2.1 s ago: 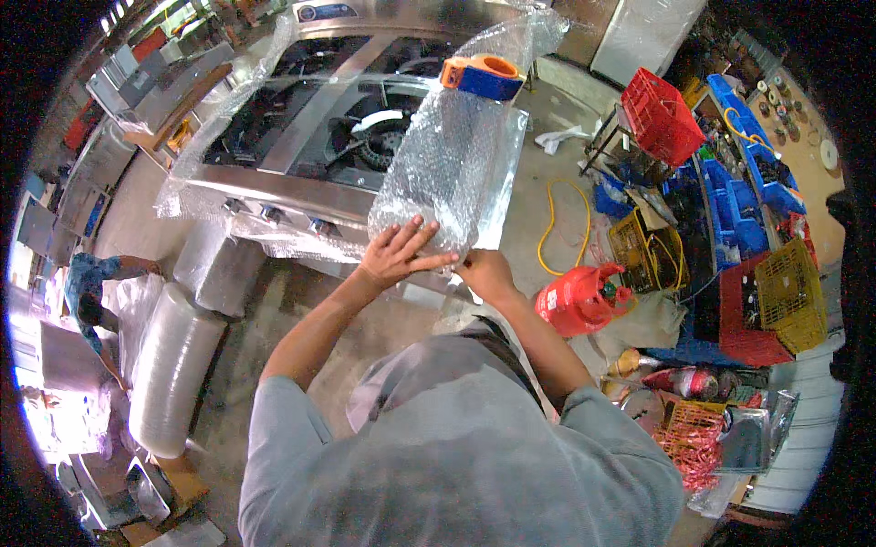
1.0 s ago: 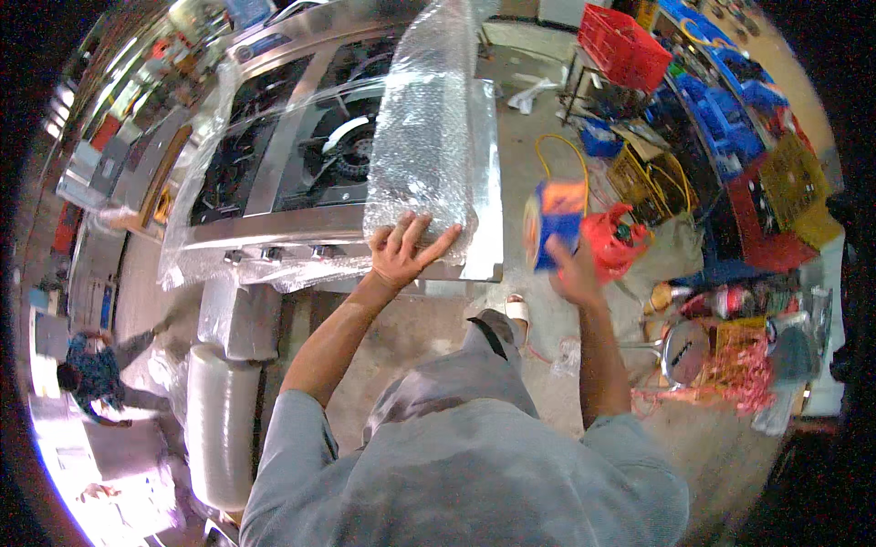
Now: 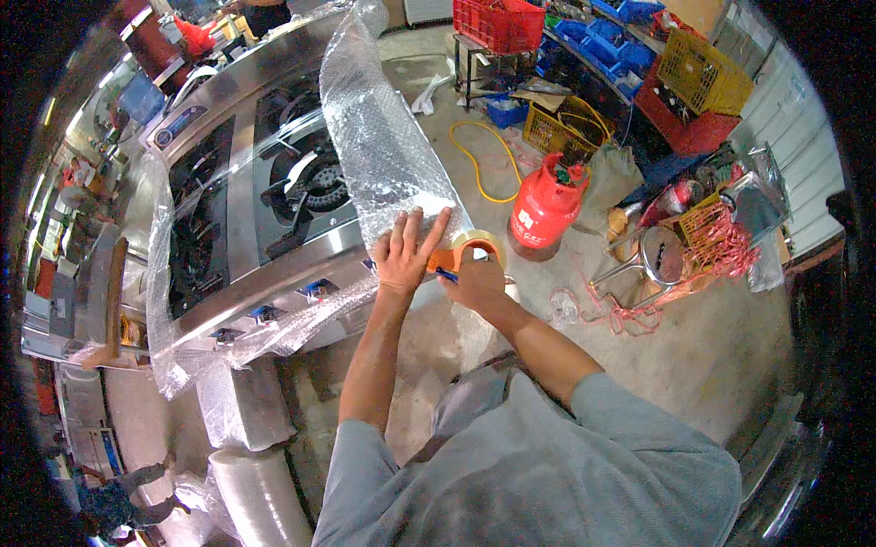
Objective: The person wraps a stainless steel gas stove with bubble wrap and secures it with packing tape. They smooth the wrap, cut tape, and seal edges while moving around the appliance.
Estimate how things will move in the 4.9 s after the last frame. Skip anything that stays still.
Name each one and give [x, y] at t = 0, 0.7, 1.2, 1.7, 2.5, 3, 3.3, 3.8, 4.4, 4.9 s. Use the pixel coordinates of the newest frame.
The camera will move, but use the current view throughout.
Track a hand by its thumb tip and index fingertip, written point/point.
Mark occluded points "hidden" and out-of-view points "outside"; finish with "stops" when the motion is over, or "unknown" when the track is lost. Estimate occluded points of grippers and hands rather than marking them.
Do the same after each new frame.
orange and blue tape dispenser: [465, 253] [461, 199] [449, 183] [487, 192] [536, 247] [512, 245] [503, 241] [512, 228] [456, 233] [433, 224]
long bubble wrap sheet: [383, 157] [373, 166] [370, 184] [368, 186] [374, 182] stops
left hand: [422, 234]/[445, 212] [424, 247]/[438, 232] [497, 267]/[492, 244] [457, 220]/[427, 224] [503, 270]/[504, 258] [508, 272]/[503, 260] [493, 265]/[497, 258] [485, 255]/[488, 249] [425, 286]/[431, 280] [415, 261]/[409, 278]
right hand: [444, 279]/[469, 255] [472, 226]/[473, 198] [459, 203]/[455, 174] [479, 186]/[489, 202] [553, 247]/[538, 237] [527, 237]/[503, 243] [525, 225]/[499, 232] [535, 214]/[500, 211] [481, 229]/[437, 198] [452, 228]/[414, 193]

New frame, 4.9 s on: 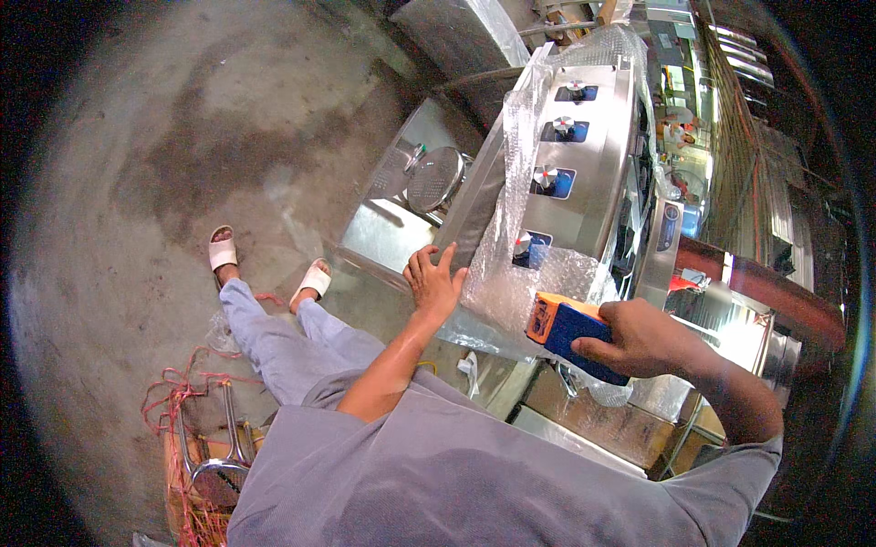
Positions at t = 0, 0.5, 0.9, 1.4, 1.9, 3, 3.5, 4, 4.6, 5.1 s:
orange and blue tape dispenser: [572, 331] [614, 345] [622, 358] [668, 328] [619, 350] [658, 290] [636, 238] [647, 217] stops
long bubble wrap sheet: [527, 283] [531, 294] [547, 289] [555, 295] [576, 309] [576, 309] [576, 309] [606, 125] [545, 118] [559, 111]
left hand: [462, 266]/[451, 245] [507, 291]/[493, 256] [548, 368]/[572, 323] [551, 341]/[576, 313] [555, 387]/[581, 347] [466, 82]/[454, 75] [606, 47]/[638, 44] [615, 36]/[630, 49] [545, 40]/[548, 48] [580, 28]/[608, 55]
right hand: [580, 347]/[611, 339] [625, 364]/[638, 353] [629, 365]/[634, 363] [625, 345]/[628, 336] [623, 356]/[624, 365] [665, 293]/[651, 306] [632, 224]/[632, 255] [623, 153]/[607, 160] [504, 77]/[503, 85] [507, 68]/[505, 68]

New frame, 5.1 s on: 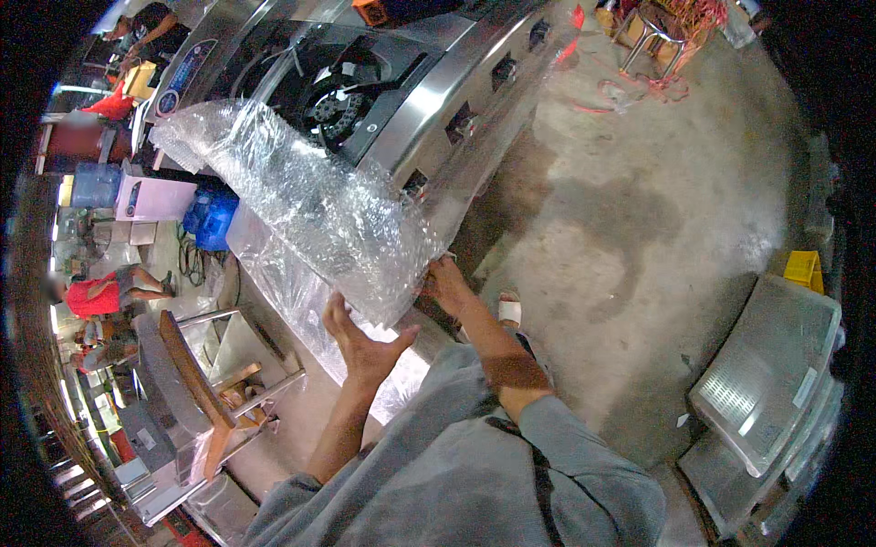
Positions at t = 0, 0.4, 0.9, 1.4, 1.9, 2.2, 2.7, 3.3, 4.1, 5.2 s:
long bubble wrap sheet: [335, 219] [344, 229] [309, 185] [280, 156] [279, 153] [275, 165] stops
left hand: [398, 318]/[340, 290] [349, 257]/[357, 212] [377, 248]/[403, 204] [387, 241]/[411, 202] [381, 231]/[419, 213] [374, 233]/[402, 215] [377, 234]/[402, 216] [379, 254]/[392, 247] [350, 250]/[345, 241] [381, 234]/[372, 218]
right hand: [432, 254]/[425, 258] [447, 253]/[428, 263] [394, 312]/[416, 281] [396, 234]/[402, 211] [428, 236]/[423, 233] [426, 260]/[421, 271] [420, 247]/[414, 238] [438, 236]/[426, 226] [418, 276]/[408, 276] [417, 264]/[414, 257]

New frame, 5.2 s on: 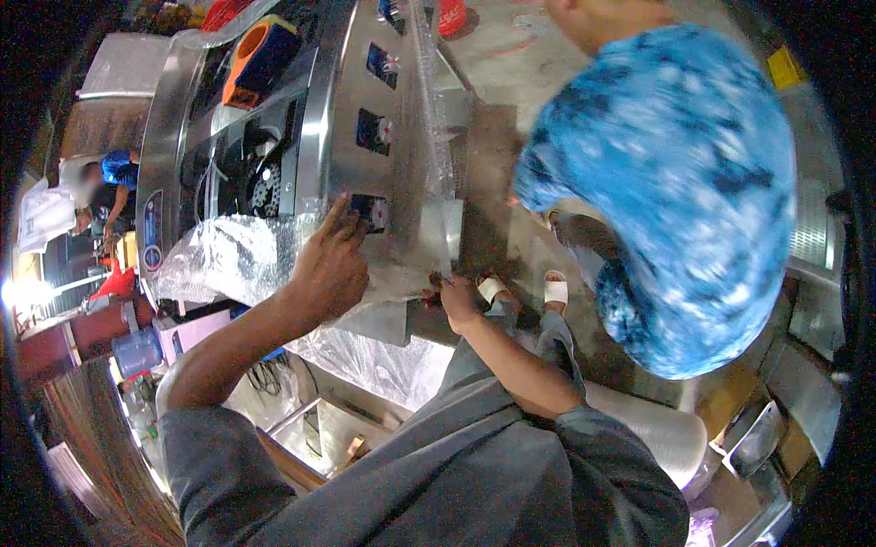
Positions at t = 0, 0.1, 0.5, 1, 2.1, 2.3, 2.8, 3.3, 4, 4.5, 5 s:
long bubble wrap sheet: [260, 260] [263, 262] [305, 275] [296, 277] [250, 264] [243, 263] [255, 259] [268, 261] [251, 257] [286, 242] [296, 250]
left hand: [362, 270]/[350, 261] [362, 269]/[357, 256] [398, 332]/[404, 322] [394, 270]/[388, 248] [340, 294]/[348, 264] [338, 272]/[335, 207] [341, 282]/[365, 231] [354, 287]/[363, 263] [371, 279]/[367, 270] [373, 306]/[399, 286] [364, 284]/[382, 259]
right hand: [433, 278]/[429, 273] [437, 273]/[430, 271] [436, 269]/[432, 270] [424, 265]/[448, 237] [430, 262]/[436, 263] [426, 284]/[425, 276] [435, 267]/[438, 271] [432, 266]/[435, 261] [354, 299]/[351, 287] [396, 306]/[391, 297] [414, 252]/[416, 239]

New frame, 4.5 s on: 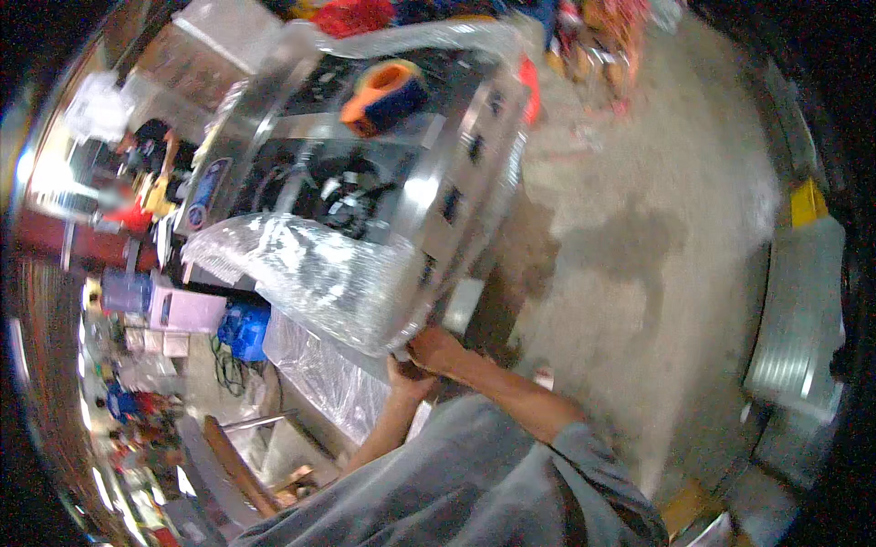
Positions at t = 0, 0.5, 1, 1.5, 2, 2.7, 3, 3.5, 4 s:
orange and blue tape dispenser: [385, 98] [385, 98] [375, 111] [459, 52] [517, 297] [449, 349] [452, 351] [466, 347] [508, 367]
long bubble wrap sheet: [328, 273] [331, 283] [337, 302] [338, 302] [328, 340] [325, 341] [322, 333] [340, 323] [359, 293]
left hand: [389, 355]/[415, 346] [385, 334]/[407, 318] [380, 333]/[398, 317] [379, 348]/[395, 333] [357, 355]/[373, 342] [358, 355]/[376, 345] [365, 356]/[382, 346] [385, 361]/[401, 349] [416, 342]/[429, 328]
right hand: [410, 361]/[406, 352] [456, 319]/[457, 309] [394, 133]/[363, 115] [468, 65]/[472, 34] [537, 279]/[519, 287] [461, 327]/[439, 340] [465, 333]/[444, 346] [476, 334]/[454, 349] [519, 342]/[501, 356]

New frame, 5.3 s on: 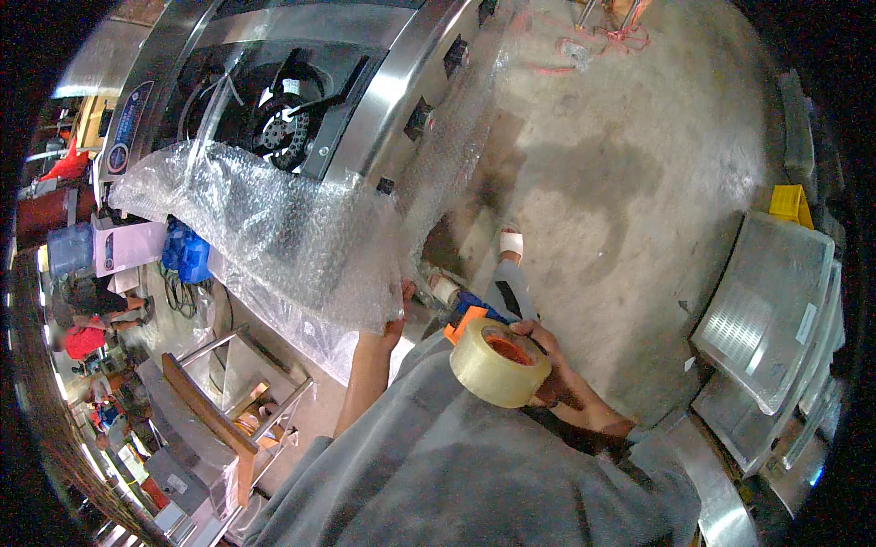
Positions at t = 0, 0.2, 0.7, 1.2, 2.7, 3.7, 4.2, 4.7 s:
orange and blue tape dispenser: [494, 354] [497, 354] [515, 352] [576, 358] [471, 305] [466, 307] stops
long bubble wrap sheet: [308, 232] [305, 234] [296, 232] [300, 242] [311, 263] [309, 261] [300, 250] [303, 243]
left hand: [386, 288]/[393, 277] [390, 313]/[385, 304] [358, 276]/[372, 243] [417, 284]/[421, 291] [381, 269]/[384, 257] [385, 295]/[390, 286] [383, 266]/[387, 251] [372, 344]/[378, 322]
right hand: [522, 325]/[492, 335] [527, 328]/[493, 328] [547, 376]/[528, 326] [601, 352]/[584, 332] [490, 292]/[464, 296] [480, 291]/[459, 288] [470, 331]/[469, 298] [478, 289]/[462, 296]

